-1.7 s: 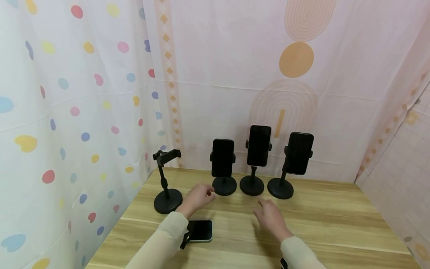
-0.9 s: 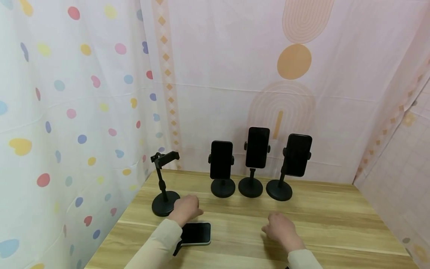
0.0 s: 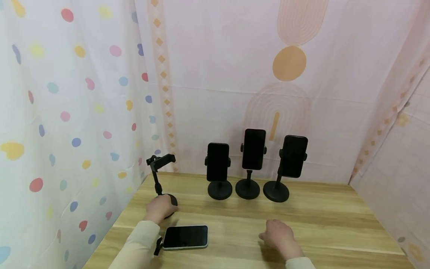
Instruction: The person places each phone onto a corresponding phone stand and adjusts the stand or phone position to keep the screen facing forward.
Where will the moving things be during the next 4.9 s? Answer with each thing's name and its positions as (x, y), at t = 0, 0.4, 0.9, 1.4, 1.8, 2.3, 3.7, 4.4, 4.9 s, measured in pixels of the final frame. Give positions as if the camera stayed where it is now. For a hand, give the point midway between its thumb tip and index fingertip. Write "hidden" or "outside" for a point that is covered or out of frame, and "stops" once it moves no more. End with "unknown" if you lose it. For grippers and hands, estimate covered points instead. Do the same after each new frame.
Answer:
black phone stand with round base: (158, 188) (158, 188) (158, 187) (159, 185) (166, 185) (179, 184) (204, 188) (223, 190) (233, 188)
left hand: (165, 206) (156, 202) (152, 194) (153, 189) (159, 187) (171, 187) (196, 191) (213, 192) (224, 193)

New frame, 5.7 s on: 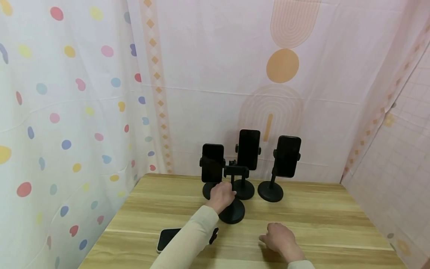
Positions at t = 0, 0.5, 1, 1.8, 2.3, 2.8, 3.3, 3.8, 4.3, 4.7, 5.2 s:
left hand: (224, 194) (223, 192) (223, 187) (224, 181) (222, 179) (221, 166) (227, 166) stops

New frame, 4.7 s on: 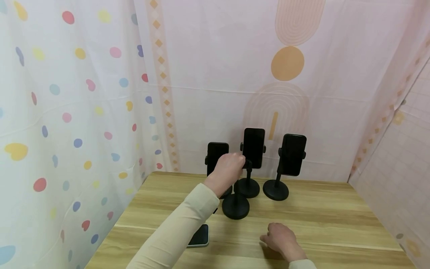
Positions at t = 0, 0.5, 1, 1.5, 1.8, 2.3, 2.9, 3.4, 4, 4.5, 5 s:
left hand: (230, 167) (230, 166) (230, 162) (229, 159) (230, 160) (234, 158) (230, 157) (224, 161) (219, 162) (219, 167) (211, 177)

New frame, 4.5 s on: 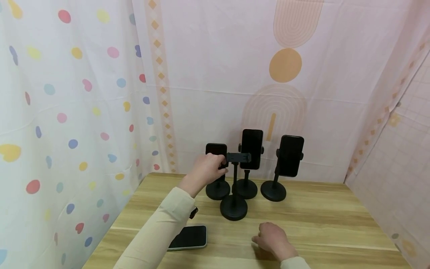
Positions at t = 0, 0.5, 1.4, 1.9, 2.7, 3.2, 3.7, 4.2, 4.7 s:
left hand: (217, 168) (209, 178) (195, 195) (184, 203) (168, 211) (162, 216) (158, 218) (152, 222) (150, 224)
right hand: (246, 236) (245, 233) (241, 229) (236, 229) (226, 223) (217, 224) (207, 228) (199, 228) (189, 233)

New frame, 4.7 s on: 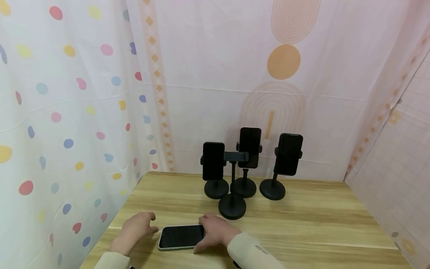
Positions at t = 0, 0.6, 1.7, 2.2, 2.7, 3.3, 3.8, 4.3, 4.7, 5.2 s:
smartphone in a pale case: (182, 237) (182, 237) (184, 237) (190, 238) (197, 237) (196, 230) (200, 223) (207, 216) (211, 212) (217, 208)
left hand: (147, 224) (148, 226) (149, 226) (150, 227) (152, 227) (153, 227) (154, 227) (159, 226) (163, 225) (168, 224)
right hand: (187, 233) (182, 237) (182, 238) (189, 241) (195, 240) (194, 232) (198, 226) (205, 220) (208, 218) (213, 215)

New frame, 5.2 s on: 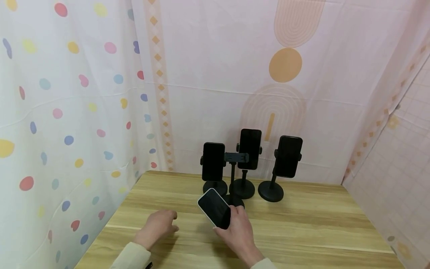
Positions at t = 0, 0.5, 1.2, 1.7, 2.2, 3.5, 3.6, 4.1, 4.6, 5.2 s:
black phone stand with round base: (232, 182) (232, 182) (232, 182) (232, 182) (232, 182) (232, 182) (232, 182) (232, 182) (232, 182) (229, 210)
smartphone in a pale case: (216, 208) (220, 205) (224, 199) (226, 195) (228, 191) (234, 179) (235, 178) (235, 172) (235, 168) (235, 163)
left hand: (166, 223) (170, 222) (176, 217) (182, 212) (186, 207) (197, 188) (198, 186) (208, 171) (215, 159) (214, 160)
right hand: (212, 215) (215, 212) (218, 207) (219, 203) (221, 199) (224, 187) (224, 186) (225, 181) (224, 176) (223, 171)

